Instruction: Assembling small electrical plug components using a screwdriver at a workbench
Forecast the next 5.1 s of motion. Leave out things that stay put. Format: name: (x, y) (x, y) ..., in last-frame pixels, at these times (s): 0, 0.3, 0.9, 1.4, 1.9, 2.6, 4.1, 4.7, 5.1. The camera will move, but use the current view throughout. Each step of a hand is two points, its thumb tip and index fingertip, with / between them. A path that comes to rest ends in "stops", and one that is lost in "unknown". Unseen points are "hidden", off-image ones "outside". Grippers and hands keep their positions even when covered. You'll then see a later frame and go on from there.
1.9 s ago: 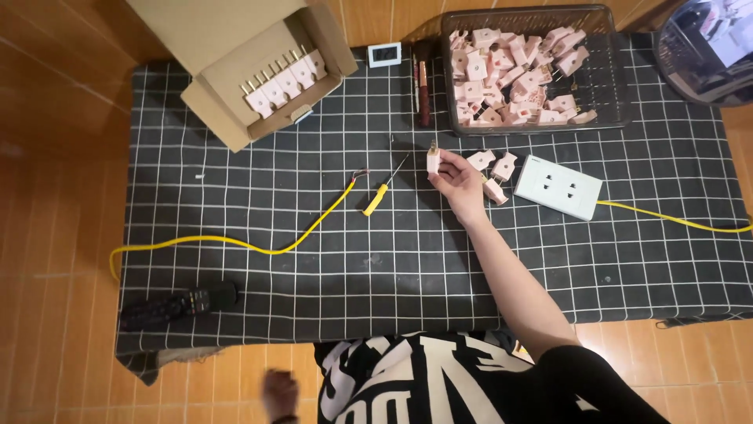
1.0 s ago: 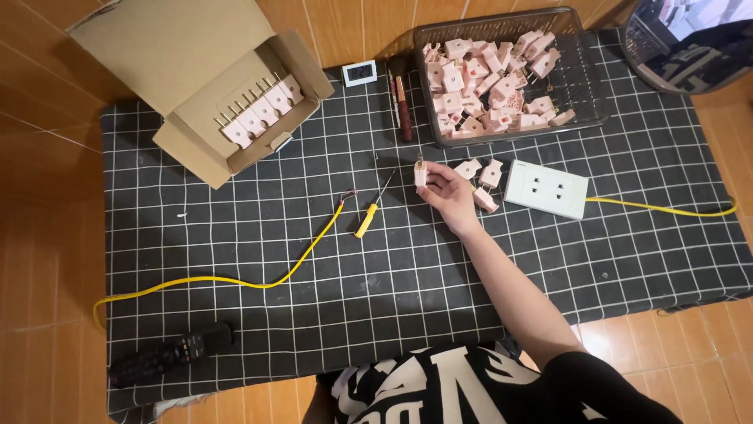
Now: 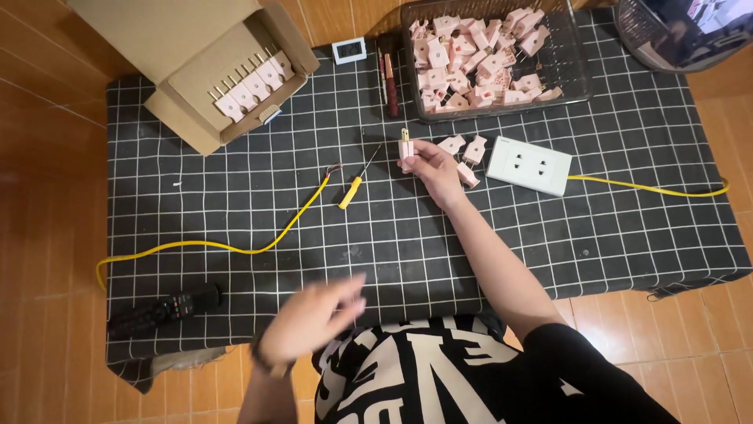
pink plug cover half: (404, 151) (395, 164) (393, 170) (367, 159) (356, 151) stops
pink plug base half: (409, 151) (402, 162) (399, 168) (410, 155) (397, 164) (414, 152) (398, 161) (391, 169) (389, 175)
left hand: (360, 306)/(368, 282) (391, 181)/(389, 150) (404, 186)/(390, 155) (375, 172)/(360, 146) (358, 170)/(359, 158) (370, 182)/(361, 170) (381, 176)/(385, 171) stops
right hand: (405, 160)/(403, 144) (402, 165)/(390, 150) (396, 169)/(386, 162) (408, 157)/(403, 147) (394, 173)/(395, 160) (417, 152)/(408, 138) (398, 170)/(390, 152) (390, 181)/(381, 164) (387, 181)/(378, 169)

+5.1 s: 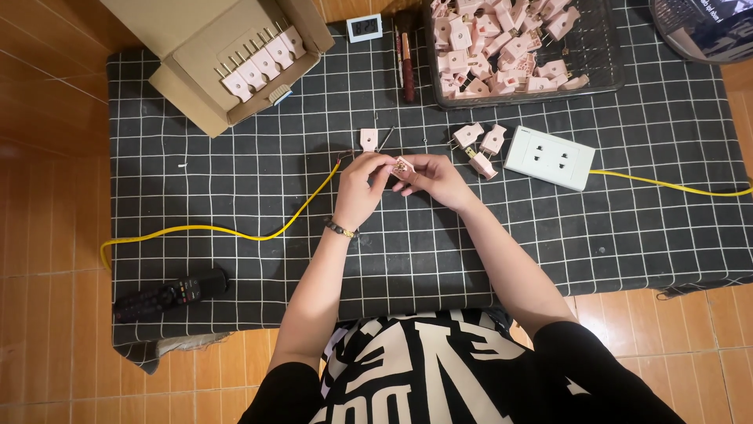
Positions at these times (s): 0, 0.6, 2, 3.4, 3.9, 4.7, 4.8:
yellow-handled screwdriver: (386, 138) (386, 138) (386, 138) (371, 166) stops
brass plug pin: hidden hidden (397, 173) (425, 151) stops
left hand: (389, 165)/(396, 161) (391, 167)/(397, 163) (389, 170)/(396, 166) (375, 170)/(377, 159) (374, 169)/(377, 161) (371, 166)/(376, 154) (370, 164)/(373, 161)
right hand: (399, 173)/(390, 160) (396, 173)/(389, 165) (401, 177)/(397, 171) (429, 144)/(425, 143) stops

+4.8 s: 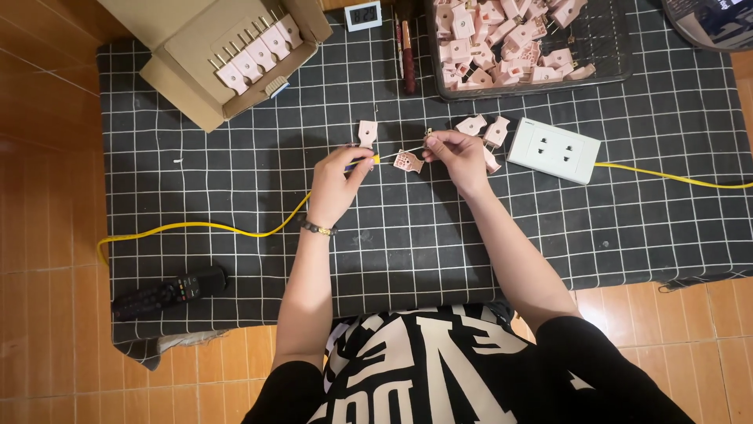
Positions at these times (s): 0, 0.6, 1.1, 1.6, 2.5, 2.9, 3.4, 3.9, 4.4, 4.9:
brass plug pin: (426, 143) (425, 141) (425, 142) (427, 137) (410, 147) (407, 155) stops
brass plug pin: hidden hidden hidden hidden hidden hidden hidden (400, 163) (417, 144) (427, 137)
left hand: (370, 157)/(373, 154) (373, 160)/(374, 149) (372, 158)/(374, 154) (369, 161)/(365, 157) (379, 168)/(369, 161) (383, 166)/(371, 157) (374, 160)/(370, 158) (395, 165)/(398, 164) (383, 159)/(377, 142) (373, 164)/(376, 150)
right hand: (428, 138)/(425, 137) (427, 137)/(424, 137) (426, 139)/(424, 137) (430, 133)/(428, 133) (413, 154)/(412, 147) (413, 155)/(414, 147) (411, 154)/(410, 148) (402, 161)/(397, 151) (424, 142)/(418, 137) (436, 132)/(430, 125)

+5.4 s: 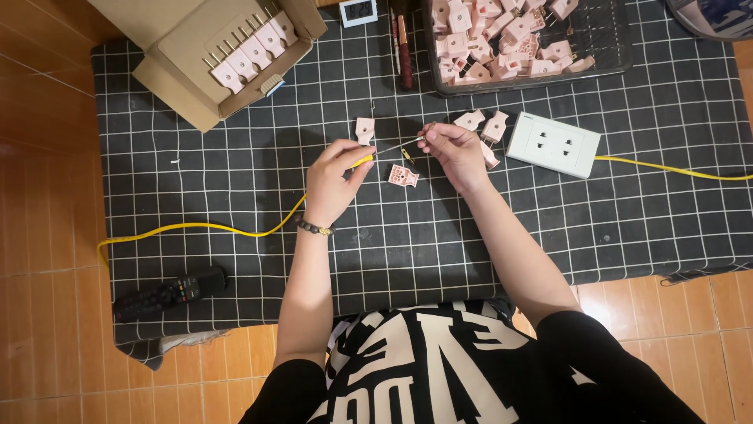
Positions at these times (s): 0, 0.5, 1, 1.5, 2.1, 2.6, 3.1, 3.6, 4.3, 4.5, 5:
yellow-handled screwdriver: (367, 158) (367, 160) (368, 158) (363, 160) (364, 153) (363, 158) (362, 152) (371, 157) (373, 186) stops
yellow cable with stripped end: (227, 228) (227, 228) (227, 228) (227, 228) (227, 228) (227, 228) (227, 228) (227, 228) (227, 229) (232, 220) (244, 217)
brass plug pin: (424, 137) (421, 143) (422, 140) (415, 137) (417, 132) (416, 131) (416, 131) (418, 129) (417, 132) (417, 132) (396, 154)
left hand: (369, 162)/(374, 150) (366, 162)/(373, 153) (364, 158)/(367, 149) (353, 149)/(359, 155) (355, 152)/(358, 149) (353, 148)/(359, 150) (357, 153)/(360, 143) (364, 153)/(365, 153) (329, 166)/(324, 157) (339, 160)/(339, 151) (373, 152)/(377, 150)
right hand: (430, 132)/(427, 124) (422, 139)/(423, 133) (422, 139)/(423, 135) (413, 136)/(414, 131) (413, 131)/(413, 127) (413, 130)/(412, 125) (413, 130)/(413, 126) (416, 130)/(416, 125) (420, 127)/(419, 125) (420, 127)/(419, 125) (400, 152)/(401, 147)

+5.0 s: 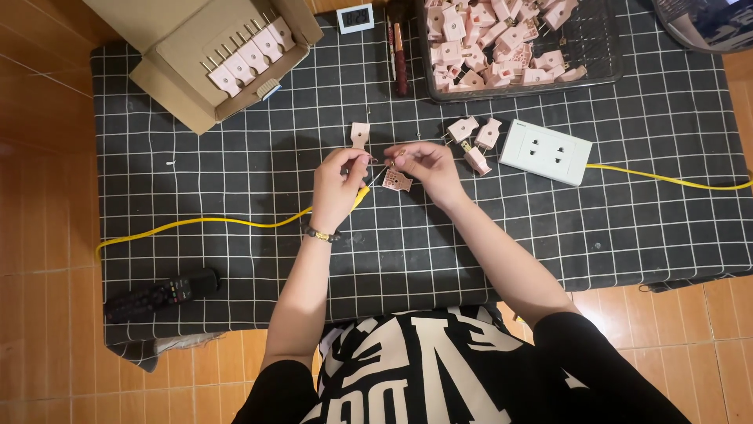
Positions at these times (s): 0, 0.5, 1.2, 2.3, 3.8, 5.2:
left hand: (365, 158)/(369, 156) (367, 160)/(367, 159) (371, 157)/(371, 157) (355, 166)/(358, 159) (385, 169)/(390, 163) (390, 169)/(389, 162)

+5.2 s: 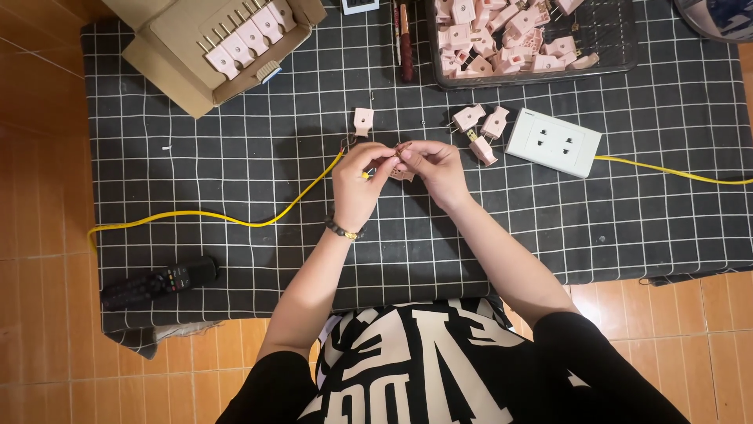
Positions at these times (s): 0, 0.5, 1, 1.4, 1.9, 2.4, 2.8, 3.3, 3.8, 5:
brass plug pin: (398, 150) (398, 150) (401, 149) (399, 151) (399, 150) (398, 149) (398, 149) (398, 150) (401, 149) (425, 130)
left hand: (396, 156)/(395, 150) (394, 157)/(395, 150) (393, 157)/(399, 149) (392, 156)/(394, 151) (393, 159)/(397, 154) (390, 158)/(392, 152) (391, 157)/(391, 152) (391, 156)/(391, 152) (394, 157)/(393, 150) (355, 192)/(361, 163)
right hand: (403, 151)/(402, 147) (400, 152)/(400, 150) (399, 151)/(400, 150) (395, 155)/(399, 152) (398, 153)/(401, 149) (396, 154)/(397, 153) (398, 154)/(399, 152) (398, 156)/(397, 151) (403, 152)/(402, 148) (425, 133)/(426, 130)

